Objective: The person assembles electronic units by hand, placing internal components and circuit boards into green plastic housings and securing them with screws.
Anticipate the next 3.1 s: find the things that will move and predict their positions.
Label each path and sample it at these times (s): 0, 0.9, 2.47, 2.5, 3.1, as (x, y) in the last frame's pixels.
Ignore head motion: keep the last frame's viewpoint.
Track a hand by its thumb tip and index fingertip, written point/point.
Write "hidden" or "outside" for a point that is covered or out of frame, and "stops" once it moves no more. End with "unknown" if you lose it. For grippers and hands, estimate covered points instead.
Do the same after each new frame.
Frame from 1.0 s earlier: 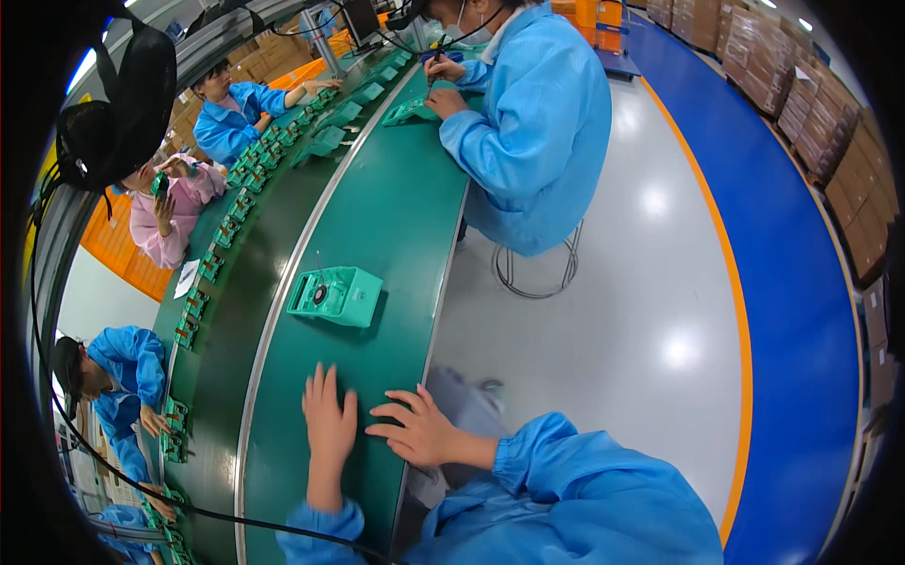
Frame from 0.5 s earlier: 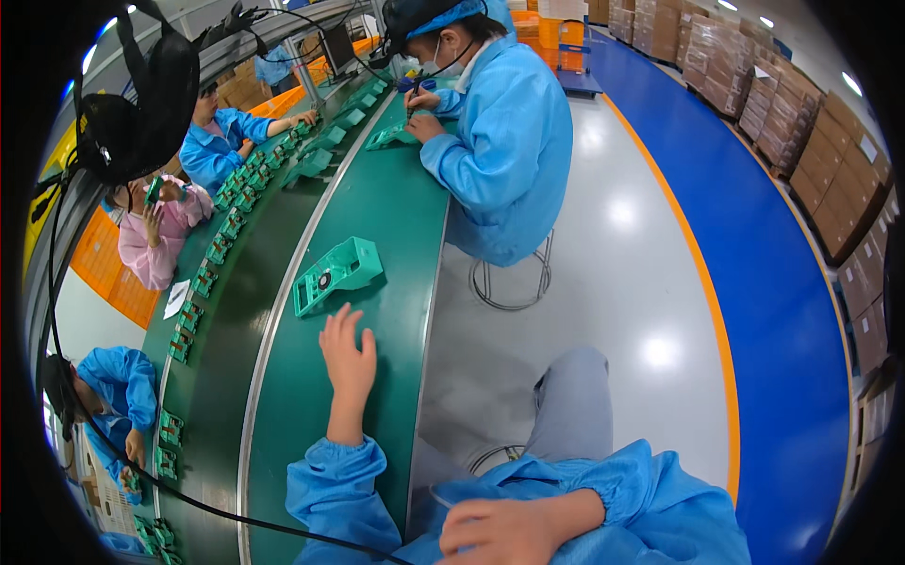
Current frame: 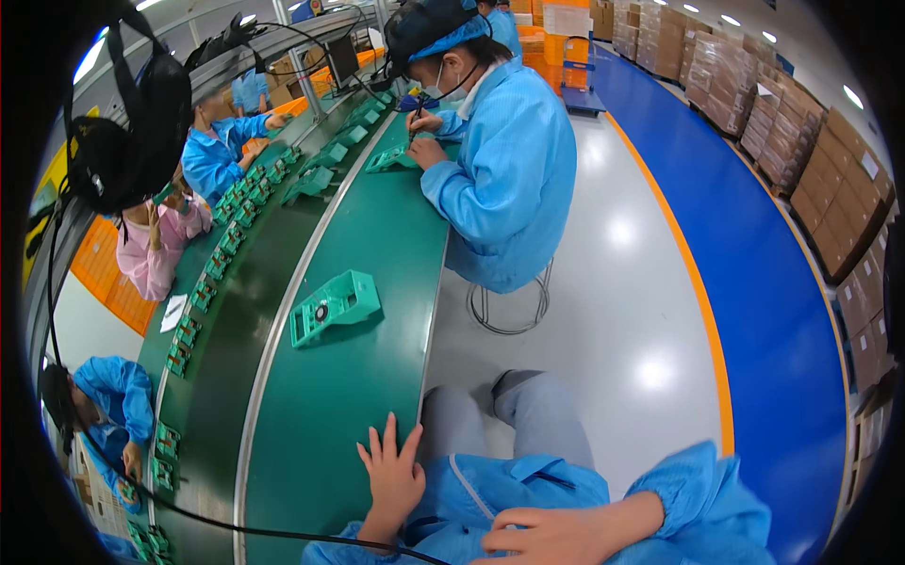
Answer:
left hand: (413, 467)/(418, 429) (301, 458)/(283, 441) (285, 469)/(270, 445) (285, 468)/(269, 445) (292, 468)/(274, 444)
right hand: outside (495, 485)/(484, 471) (495, 475)/(505, 460) (494, 478)/(505, 462) (488, 483)/(471, 479)

